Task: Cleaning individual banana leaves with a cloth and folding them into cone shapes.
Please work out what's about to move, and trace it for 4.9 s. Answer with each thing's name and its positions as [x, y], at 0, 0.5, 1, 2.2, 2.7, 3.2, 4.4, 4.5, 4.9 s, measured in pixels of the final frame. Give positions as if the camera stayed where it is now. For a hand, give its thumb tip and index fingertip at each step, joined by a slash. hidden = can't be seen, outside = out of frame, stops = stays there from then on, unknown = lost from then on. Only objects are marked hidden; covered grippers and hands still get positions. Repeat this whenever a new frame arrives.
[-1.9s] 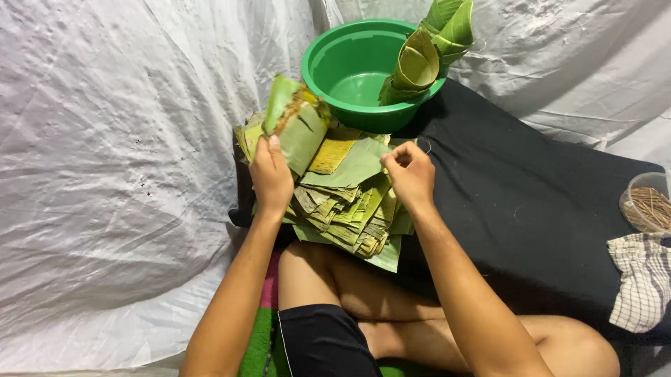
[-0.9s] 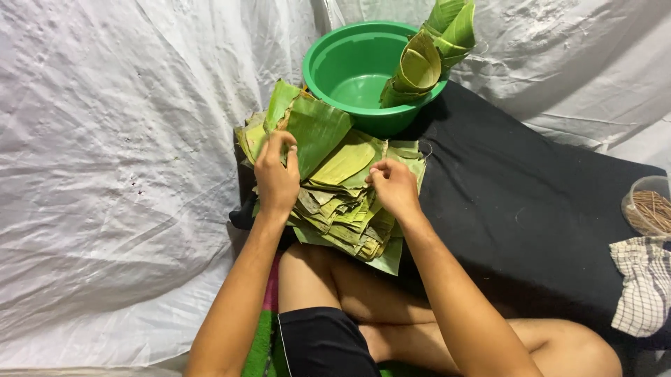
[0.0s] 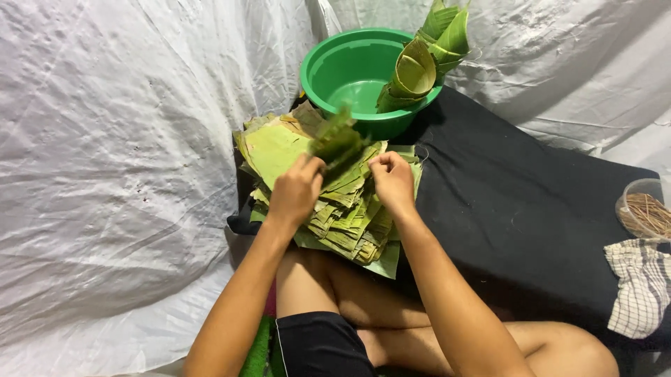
bunch of banana leaf pieces: [335, 141] [304, 128] [296, 123] [299, 128] [324, 130] [298, 128] [336, 149] [360, 170] [361, 200]
long split banana leaf: hidden hidden hidden hidden hidden hidden [382, 161] [394, 147] [383, 121]
dark green banana leaf piece: hidden [341, 165] [336, 166] [367, 169] [343, 156] [313, 136] hidden hidden hidden
left hand: [317, 175]/[323, 166] [289, 165]/[306, 165] [282, 162]/[296, 149] [292, 168]/[292, 147] [324, 189]/[318, 160] [293, 162]/[296, 153] [313, 175]/[300, 143] [322, 184]/[313, 154] [353, 230]/[344, 188]
right hand: [373, 164]/[371, 164] [365, 176]/[364, 179] [356, 176]/[365, 178] [420, 162]/[415, 157] [367, 145]/[365, 143] [372, 165]/[372, 154] [403, 155]/[400, 152] [412, 151]/[408, 148] [397, 94]/[387, 85]

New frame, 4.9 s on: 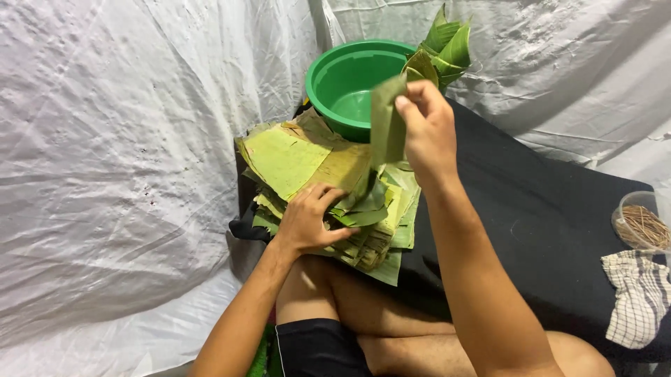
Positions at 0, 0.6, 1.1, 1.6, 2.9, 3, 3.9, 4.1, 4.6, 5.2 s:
bunch of banana leaf pieces: [362, 204] [357, 216] [357, 216] [357, 216] [365, 198] [362, 188] [344, 168] [325, 159] [306, 136] [280, 136]
long split banana leaf: [387, 124] [333, 176] [335, 181] [324, 176] [295, 174] stops
left hand: [353, 233]/[346, 192] [269, 153]/[294, 150] [287, 171]/[280, 147] [278, 164]/[273, 149] [345, 208]/[338, 177] [331, 189]/[329, 187] [346, 215]/[322, 170] [303, 182]/[303, 168] [282, 176]/[275, 159] [266, 175]/[267, 164]
right hand: [398, 102]/[389, 93] [394, 153]/[391, 148] [391, 171]/[392, 164] [368, 177]/[375, 175] [396, 180]/[393, 185] [399, 176]/[393, 180] [358, 155]/[354, 157] [367, 147]/[349, 159] [375, 180]/[371, 174] [348, 159]/[365, 165]

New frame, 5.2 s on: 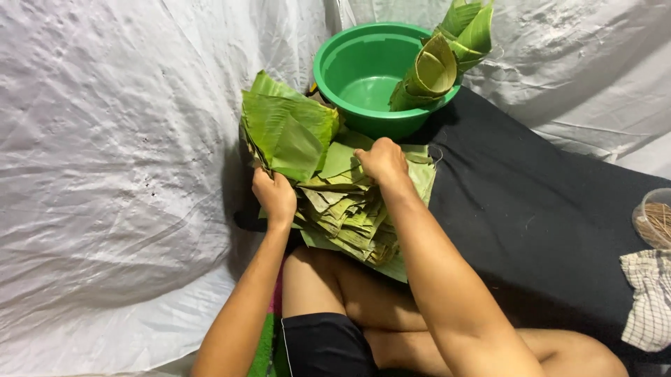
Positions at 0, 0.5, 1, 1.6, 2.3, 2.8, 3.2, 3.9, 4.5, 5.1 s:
bunch of banana leaf pieces: [288, 128] [292, 130] [344, 173] [380, 211] stops
trapezoid banana leaf piece: [341, 160] [340, 151] [398, 148] [363, 101] [348, 177] [442, 172] [624, 217] [587, 243] stops
white checkered cloth: [648, 297] [648, 297] [648, 297] [648, 297] [648, 297] [648, 297] [648, 297] [648, 297] [645, 279] outside
left hand: [272, 168]/[273, 157] [277, 178]/[274, 158] [305, 193]/[319, 166] [305, 176]/[333, 161] [310, 175]/[308, 171] [369, 162]/[372, 167] [490, 191]/[487, 197] [478, 219]/[466, 221] [482, 241]/[483, 216] [474, 256]/[485, 228]
right hand: [358, 153]/[375, 159] [353, 152]/[355, 155] [426, 138]/[425, 143] [440, 89]/[436, 78] [383, 177]/[384, 176] [461, 169]/[464, 168] [599, 208]/[594, 212] [559, 237]/[578, 238] [624, 289]/[651, 272] outside

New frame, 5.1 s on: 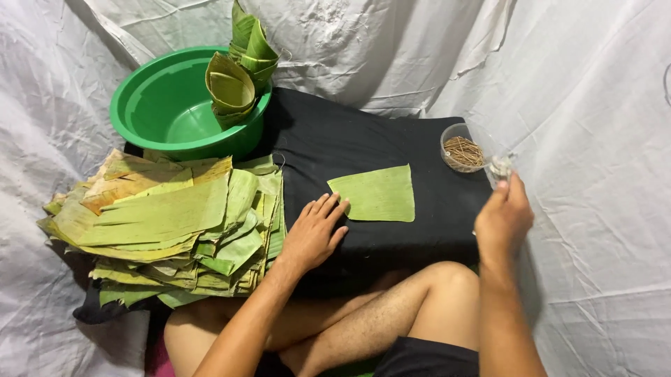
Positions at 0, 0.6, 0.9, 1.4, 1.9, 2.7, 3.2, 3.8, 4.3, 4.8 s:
white checkered cloth: [500, 171] [335, 181] [344, 180] [403, 172] [392, 144] [348, 189] [411, 184] [387, 162] [348, 199] [369, 204]
right hand: [499, 184]/[503, 170] [343, 205]/[325, 187] [350, 200]/[334, 184] [409, 191]/[398, 175] [402, 163]/[390, 145] [359, 213]/[342, 194] [420, 206]/[405, 187] [398, 189]/[381, 164] [353, 226]/[345, 200] [377, 226]/[364, 205]

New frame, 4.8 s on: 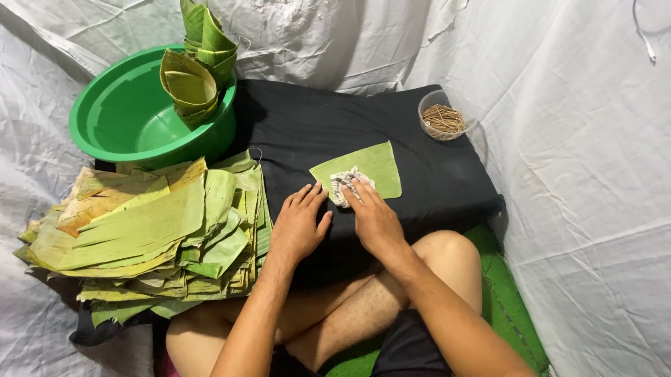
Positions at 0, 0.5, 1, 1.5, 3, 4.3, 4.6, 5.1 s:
trapezoid banana leaf piece: [363, 171] [363, 171] [363, 171] [363, 171] [363, 171] [349, 178] [343, 201] [341, 203]
white checkered cloth: [349, 186] [395, 178] [389, 145] [329, 173] [409, 169] stops
left hand: [330, 215]/[326, 193] [331, 215]/[326, 192] [331, 213]/[326, 192] [331, 214]/[326, 195] [331, 216]/[326, 194] [334, 221]/[325, 193] [333, 248]/[334, 208] [311, 209]/[312, 200]
right hand: [360, 208]/[345, 189] [405, 200]/[392, 179] [408, 169]/[398, 142] [345, 197]/[328, 175] [408, 198]/[410, 196] [349, 226]/[353, 188] [366, 249]/[362, 197] [392, 200]/[388, 193]

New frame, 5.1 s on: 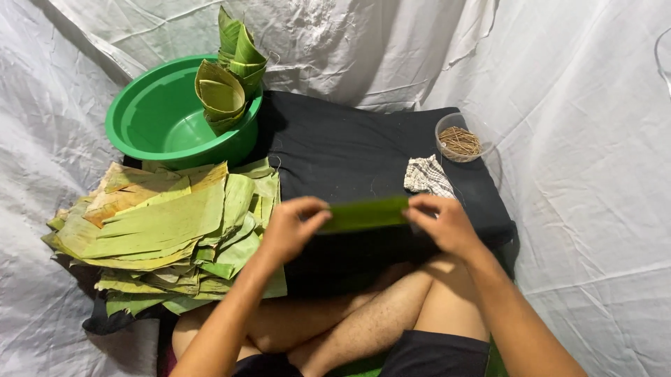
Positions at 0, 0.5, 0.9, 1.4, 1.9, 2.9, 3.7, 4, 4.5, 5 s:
trapezoid banana leaf piece: [364, 214] [361, 195] [343, 197] stops
white checkered cloth: [427, 178] [427, 178] [406, 172] [392, 168] [301, 178] [361, 169] [281, 162] [277, 192] [327, 185] [366, 178]
left hand: [329, 219]/[331, 210] [328, 189]/[327, 181] [319, 213]/[319, 192] [319, 218]/[323, 196] [320, 219]/[323, 204] [319, 217]/[323, 199] [318, 217]/[318, 196] [320, 217]/[314, 210] [318, 217]/[319, 197] [318, 218]/[319, 198]
right hand: [408, 216]/[405, 209] [388, 183]/[392, 179] [412, 195]/[410, 177] [435, 181]/[426, 169] [336, 199]/[318, 190] [398, 187]/[384, 173] [372, 177]/[351, 156] [329, 208]/[312, 192] [370, 203]/[355, 189] [405, 194]/[392, 180]

